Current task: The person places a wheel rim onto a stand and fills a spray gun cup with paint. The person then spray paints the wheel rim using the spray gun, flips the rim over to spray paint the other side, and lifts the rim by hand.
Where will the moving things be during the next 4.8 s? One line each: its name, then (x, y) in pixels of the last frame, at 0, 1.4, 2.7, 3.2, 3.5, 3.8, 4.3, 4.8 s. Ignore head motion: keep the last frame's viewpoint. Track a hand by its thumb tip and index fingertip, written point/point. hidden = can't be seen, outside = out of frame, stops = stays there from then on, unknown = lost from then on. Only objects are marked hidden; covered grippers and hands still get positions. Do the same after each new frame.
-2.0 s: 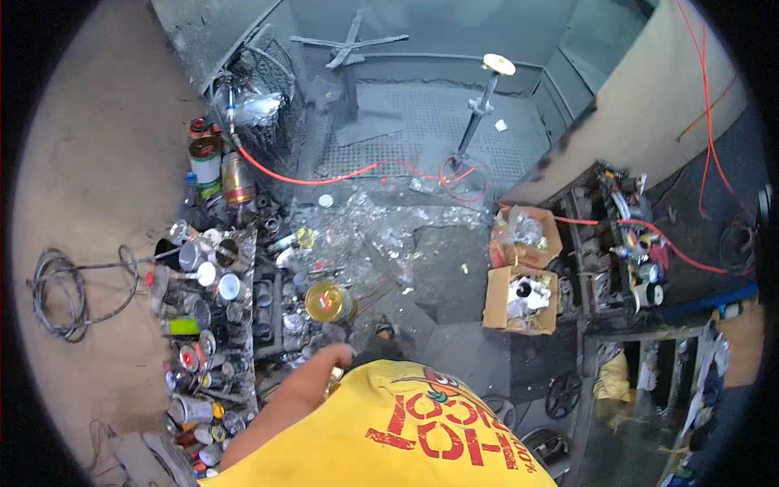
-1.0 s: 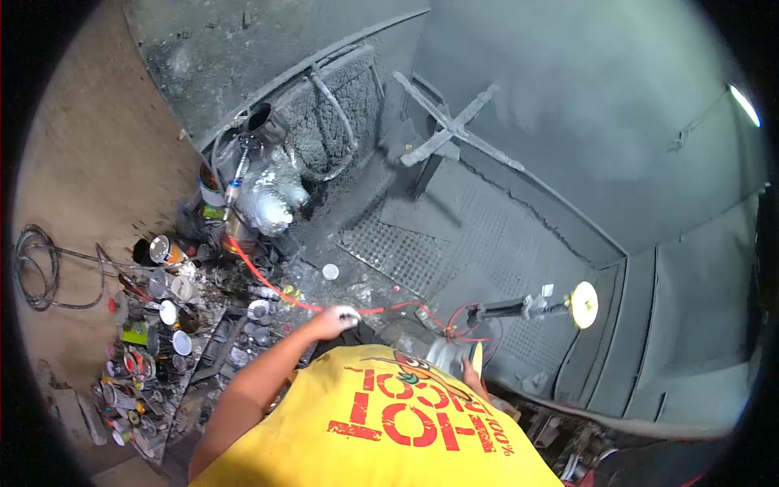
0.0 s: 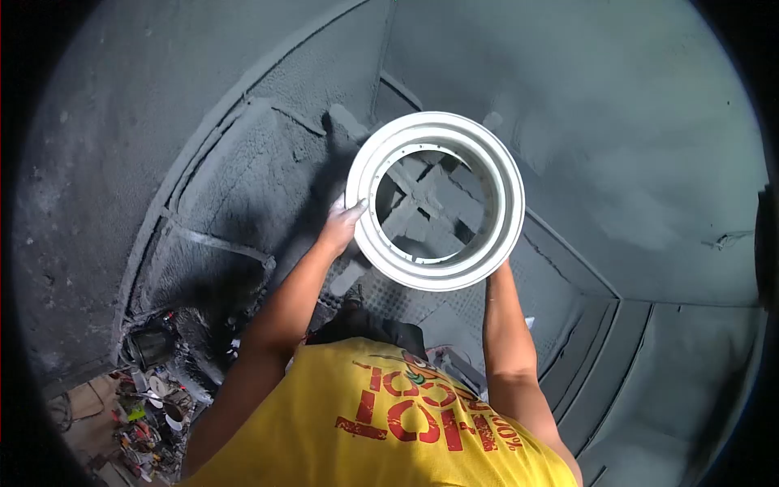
spray gun with black cup: (152, 347) (153, 362) outside outside outside outside outside outside
red air hose: (248, 403) (248, 403) (397, 453) (420, 470) (419, 463) (443, 470) (425, 460) (415, 450)
left hand: (365, 201)/(368, 189) (159, 397)/(151, 394) outside outside outside outside outside outside
right hand: (500, 218)/(494, 212) (456, 377)/(449, 377) outside outside outside outside outside outside/(530, 485)

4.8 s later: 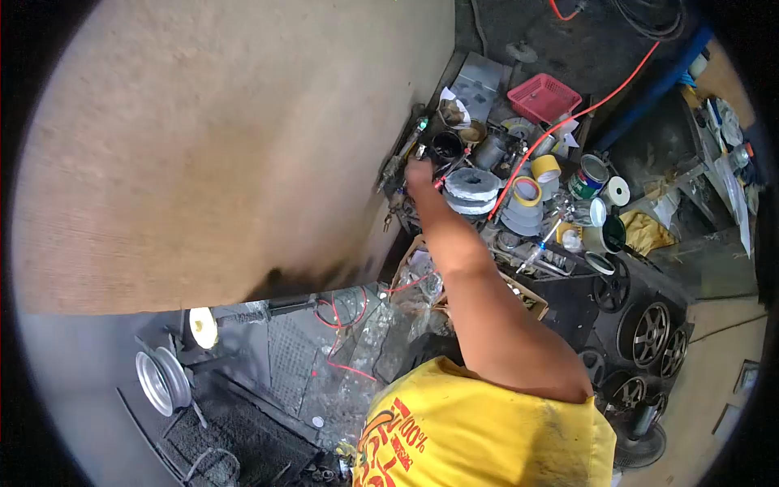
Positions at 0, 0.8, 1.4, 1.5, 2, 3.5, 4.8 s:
paint-crusted spray gun with grey cup: hidden hidden hidden hidden hidden (388, 468) outside
red air hose: (349, 369) (350, 391) (377, 435) (381, 435) (388, 460) (416, 478) outside
left hand: (368, 421)/(367, 423) (382, 432)/(385, 427) outside outside outside/(450, 481) (413, 486)/(413, 485) outside
right hand: (409, 156)/(419, 159) (399, 382)/(397, 373) (357, 419)/(358, 412) (343, 435)/(343, 429) (339, 446)/(338, 438) (393, 467)/(391, 463) outside

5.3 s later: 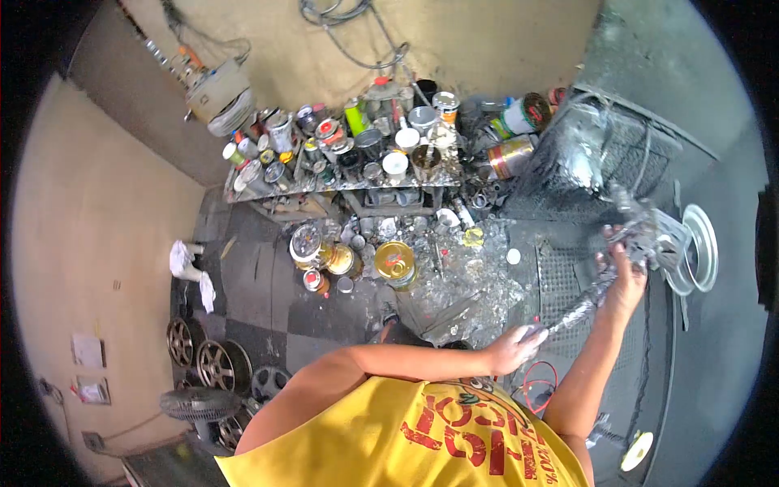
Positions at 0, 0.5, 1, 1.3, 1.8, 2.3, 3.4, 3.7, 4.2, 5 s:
paint-crusted spray gun with grey cup: (633, 243) (625, 267) (646, 266) (649, 244) (635, 190) (595, 113) hidden hidden (598, 120) (598, 120)
red air hose: (538, 371) (493, 374) (540, 371) (571, 348) (544, 287) (506, 192) stops
small orange paint can: (446, 108) (446, 108) (446, 108) (446, 108) (446, 108) (446, 108) (452, 101) (482, 77) (517, 115) (584, 214)
round metal paint can lid: (446, 101) (446, 101) (446, 101) (446, 101) (446, 101) (446, 101) (455, 96) (487, 70) (520, 103) (588, 196)
left hand: (541, 338)/(543, 344) (534, 345)/(530, 338) (480, 295)/(496, 308) (544, 260)/(552, 273) (520, 232)/(519, 232) (501, 137)/(502, 135) (459, 101)/(457, 83) (490, 78)/(487, 56) (596, 178)/(597, 143) (591, 212)/(593, 167)
right hand: (616, 247)/(627, 229) (602, 267)/(608, 256) (629, 258)/(627, 259) (635, 240)/(635, 243) (628, 178)/(626, 179) (603, 97)/(594, 101) (582, 142)/(586, 137) (573, 134)/(577, 125) (585, 189)/(585, 158) (567, 228)/(589, 199)

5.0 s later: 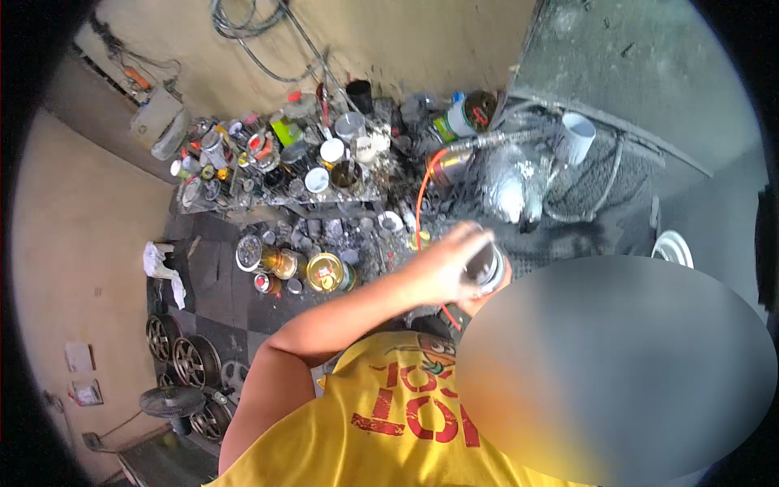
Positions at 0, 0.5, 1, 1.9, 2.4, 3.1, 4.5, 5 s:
small orange paint can: (486, 272) (397, 274) (475, 253) (612, 119) (615, 118) (618, 140) (380, 115) (375, 99)
round metal paint can lid: (481, 262) (260, 274) (277, 276) (340, 282) (341, 274) (318, 266) (379, 106) (375, 93)
left hand: (474, 287)/(488, 229) (267, 282)/(259, 258) (280, 284)/(276, 259) (344, 289)/(324, 268) (345, 280)/(327, 259) (333, 274)/(315, 246) (339, 192)/(327, 172) (403, 405)/(395, 406)
right hand: (452, 294)/(497, 253) (370, 295)/(421, 258) (447, 272)/(501, 243) (609, 140)/(638, 105) (614, 141)/(636, 102) (608, 136)/(630, 121) (373, 133)/(394, 104) (369, 99)/(387, 93)

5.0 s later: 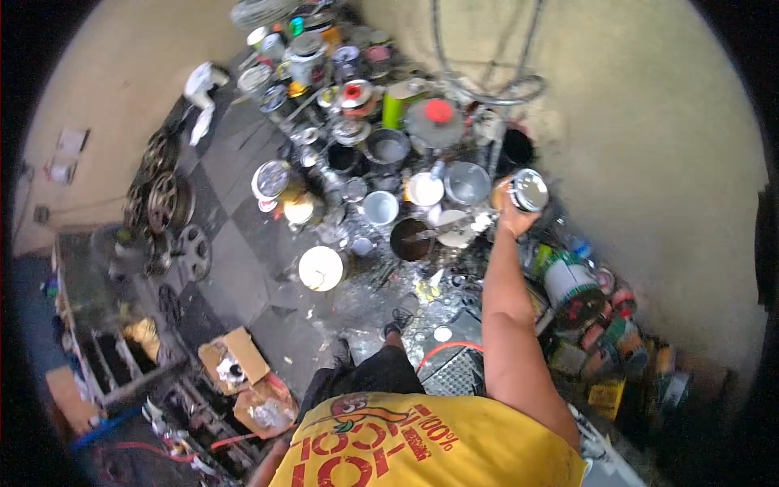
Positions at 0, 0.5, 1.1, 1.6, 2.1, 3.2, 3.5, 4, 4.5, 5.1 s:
large green and white can with gold top: (321, 268) (321, 268) (321, 268) (332, 266) (329, 285) outside outside outside stops
left hand: (292, 442)/(286, 436) (272, 424)/(271, 420) (305, 278)/(306, 276) (330, 260)/(331, 263) (330, 287)/(332, 287) unknown
right hand: (515, 188)/(538, 194) (494, 200)/(517, 193) (374, 351)/(382, 344) (290, 444)/(304, 444) (314, 447)/(326, 446) outside outside unknown

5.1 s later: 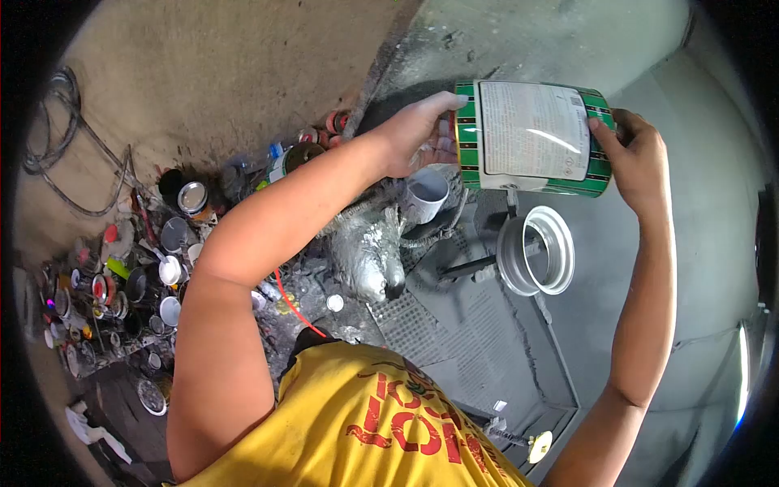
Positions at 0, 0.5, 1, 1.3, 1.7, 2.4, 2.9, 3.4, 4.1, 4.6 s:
large green and white can with gold top: (533, 139) (517, 257) (380, 368) (301, 378) (241, 380) (229, 380) stops
left hand: (459, 98)/(482, 118) (536, 234)/(522, 209) (396, 393)/(381, 380) (312, 390)/(300, 383) (243, 386)/(233, 382) (209, 369)/(211, 367) (204, 368)/(205, 366) (213, 409)/(212, 406) (116, 321)/(112, 320) (99, 285)/(79, 285)
right hand: (596, 123)/(611, 123) (540, 329)/(536, 313) (414, 400)/(414, 391) (376, 422)/(379, 411) (357, 414)/(365, 406) (351, 403)/(354, 394) (363, 408)/(362, 408) (366, 392)/(364, 390) (387, 464)/(388, 463) (291, 432)/(296, 423)

